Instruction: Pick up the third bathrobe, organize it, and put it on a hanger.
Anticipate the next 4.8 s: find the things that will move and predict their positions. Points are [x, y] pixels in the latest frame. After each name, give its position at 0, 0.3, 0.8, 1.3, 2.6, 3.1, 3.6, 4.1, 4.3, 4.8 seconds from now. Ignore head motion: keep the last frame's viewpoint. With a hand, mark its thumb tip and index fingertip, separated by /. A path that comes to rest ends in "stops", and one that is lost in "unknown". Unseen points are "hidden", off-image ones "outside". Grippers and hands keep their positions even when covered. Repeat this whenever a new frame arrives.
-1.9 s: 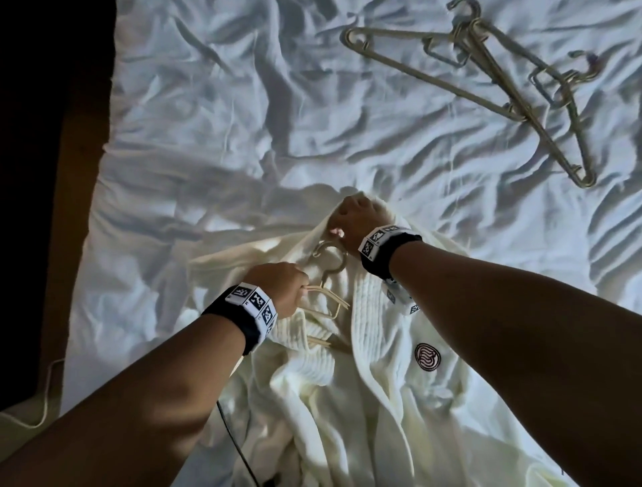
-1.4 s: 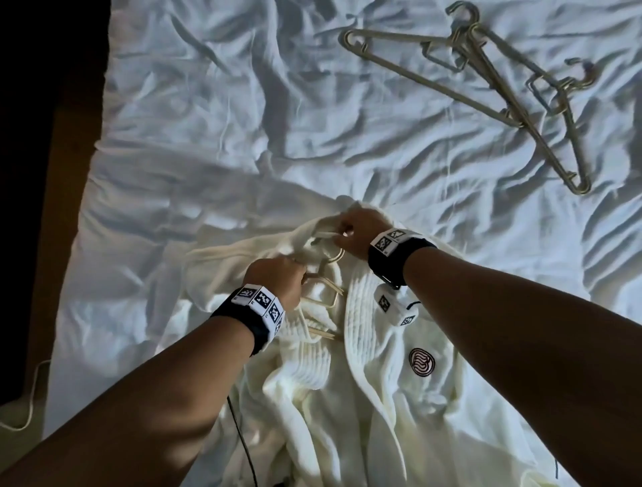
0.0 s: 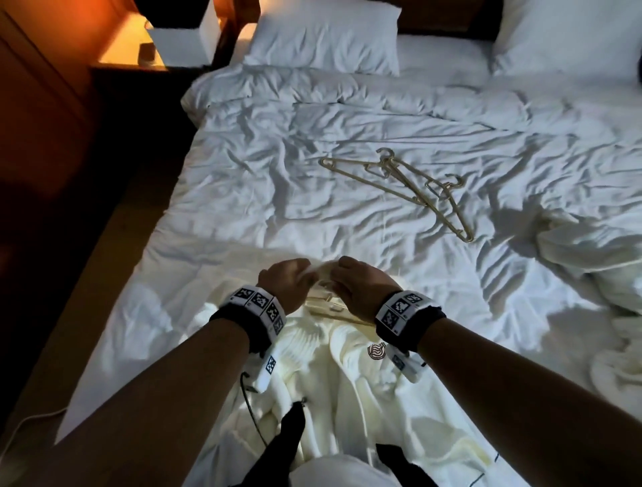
white bathrobe: [341, 387] [347, 439] outside outside outside [245, 473] hidden hidden hidden hidden
beige plastic hanger: [326, 299] [329, 345] [356, 406] [360, 424] [406, 348] [261, 252] hidden hidden hidden hidden
left hand: [320, 274]/[308, 285] [320, 317]/[308, 321] [337, 379]/[336, 362] [347, 395]/[327, 366] [330, 324]/[294, 297] [76, 298]/[6, 290] unknown
right hand: [327, 281]/[333, 284] [333, 334]/[340, 333] [362, 356]/[367, 353] [365, 372]/[376, 377] [444, 241]/[422, 268] [467, 324]/[440, 277] unknown

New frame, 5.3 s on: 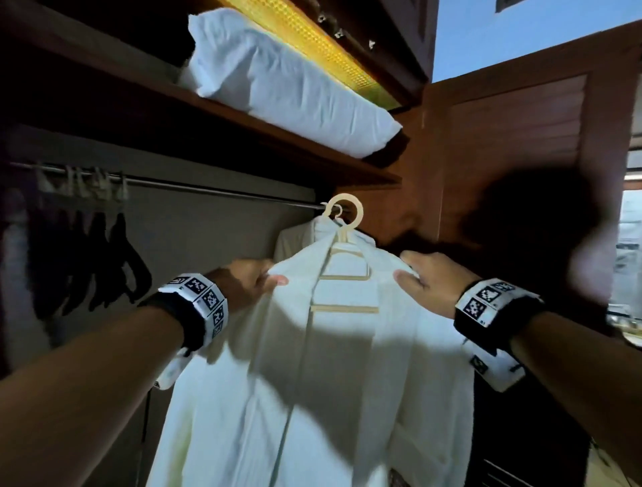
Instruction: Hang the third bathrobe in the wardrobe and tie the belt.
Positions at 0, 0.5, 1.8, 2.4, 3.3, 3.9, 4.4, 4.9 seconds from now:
white bathrobe: [326, 372] [311, 309] [275, 272] [275, 293] [269, 304] [267, 327] [273, 332] [267, 332]
beige plastic hanger: [344, 261] [309, 244] [274, 224] [273, 226] hidden hidden hidden hidden
left hand: [287, 277]/[274, 277] [268, 255]/[261, 248] [240, 233]/[231, 236] [229, 275]/[222, 258] [251, 344]/[247, 348] [243, 378]/[236, 362] [252, 389]/[243, 370] [251, 400]/[245, 403]
right hand: [394, 271]/[412, 278] [339, 252]/[341, 249] [296, 227]/[304, 232] [293, 249]/[296, 230] [267, 365]/[271, 354] [282, 373]/[283, 376] [283, 383]/[284, 396] [290, 381]/[289, 387]

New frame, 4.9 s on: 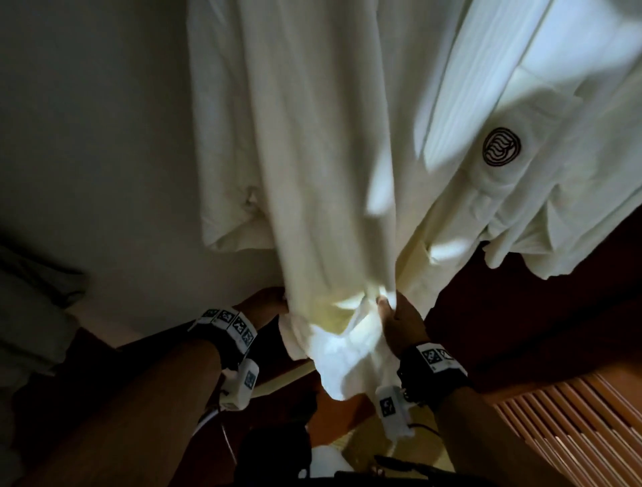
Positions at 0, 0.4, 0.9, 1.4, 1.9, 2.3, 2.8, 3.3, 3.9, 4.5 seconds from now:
white bathrobe: [351, 181] [340, 164] [364, 165] [392, 150] [397, 147] [408, 151] [416, 149] [383, 165] [372, 169] [384, 169]
left hand: [304, 306]/[297, 296] [197, 299]/[185, 292] [268, 275]/[248, 260] [386, 261]/[366, 272] [401, 247]/[386, 242] [398, 235]/[392, 251] [349, 255]/[364, 268] [323, 320]/[323, 305] [347, 353]/[349, 319] [356, 332]/[354, 309]
right hand: [380, 296]/[376, 298] [351, 283]/[357, 267] [424, 288]/[417, 274] [382, 274]/[396, 241] [408, 295]/[407, 281] [420, 306]/[424, 292] [428, 343]/[411, 329] [340, 368]/[343, 363] [349, 336]/[372, 306] [364, 361]/[367, 309]

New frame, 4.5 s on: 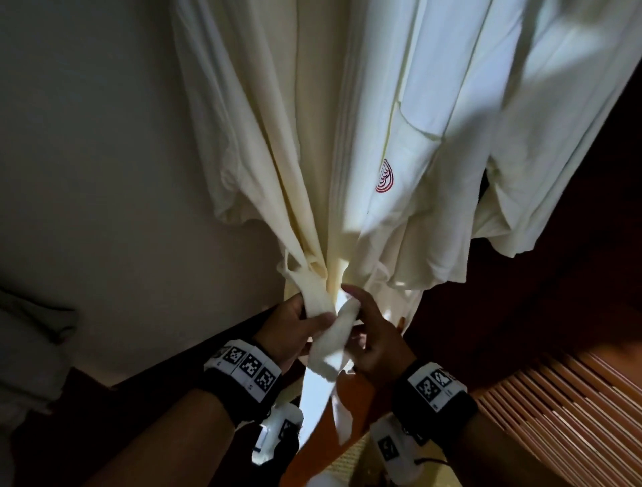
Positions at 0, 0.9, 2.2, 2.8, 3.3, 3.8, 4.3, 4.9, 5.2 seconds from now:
white bathrobe: [336, 171] [323, 177] [323, 179] [328, 187] [332, 190] [326, 189] [313, 190] [331, 196] [336, 192]
left hand: [333, 316]/[330, 298] [304, 315]/[290, 302] [301, 303]/[298, 305] [325, 326]/[331, 317] [331, 313]/[338, 307] [311, 308]/[307, 302] [299, 339]/[299, 331] [284, 301]/[291, 304] [305, 298]/[311, 307]
right hand: [343, 341]/[339, 293] [313, 352]/[325, 352] [327, 347]/[334, 342] [330, 326]/[349, 323] [343, 354]/[369, 299] [392, 332]/[374, 310] [323, 215]/[332, 200] [320, 333]/[326, 307] [327, 349]/[337, 324]

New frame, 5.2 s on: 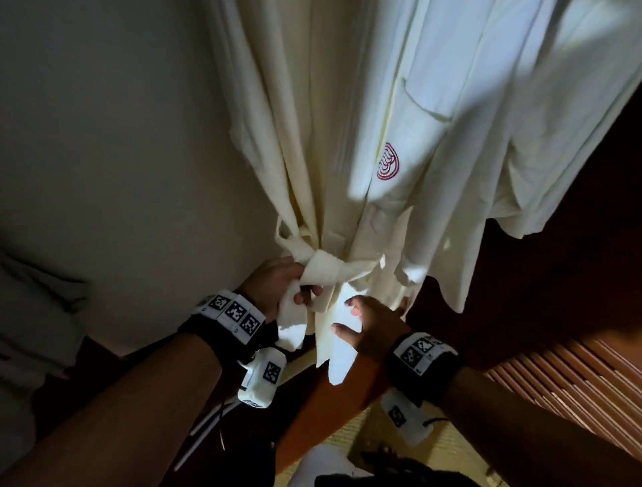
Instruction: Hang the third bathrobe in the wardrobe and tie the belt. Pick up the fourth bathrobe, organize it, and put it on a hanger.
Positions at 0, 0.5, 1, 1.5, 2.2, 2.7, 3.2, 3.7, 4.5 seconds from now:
white bathrobe: [346, 166] [337, 163] [333, 163] [358, 75] [396, 7] [444, 34] [421, 86] [421, 86] hidden
left hand: [312, 273]/[318, 281] [312, 230]/[315, 243] [231, 250]/[223, 251] [242, 48]/[239, 55] outside outside [269, 139]/[265, 121] outside unknown
right hand: [333, 324]/[343, 300] [359, 253]/[361, 266] [415, 269]/[417, 278] [349, 52]/[350, 33] outside outside [404, 118]/[388, 110] [104, 450]/[101, 449] unknown

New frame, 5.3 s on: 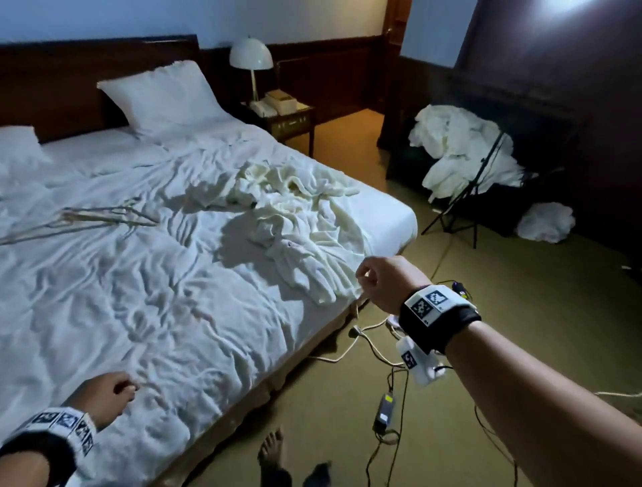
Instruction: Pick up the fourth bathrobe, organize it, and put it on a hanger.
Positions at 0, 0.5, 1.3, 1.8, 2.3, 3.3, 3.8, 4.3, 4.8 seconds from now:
white bathrobe: [276, 183] [276, 183] hidden hidden hidden hidden [296, 206] [273, 180] [93, 15]

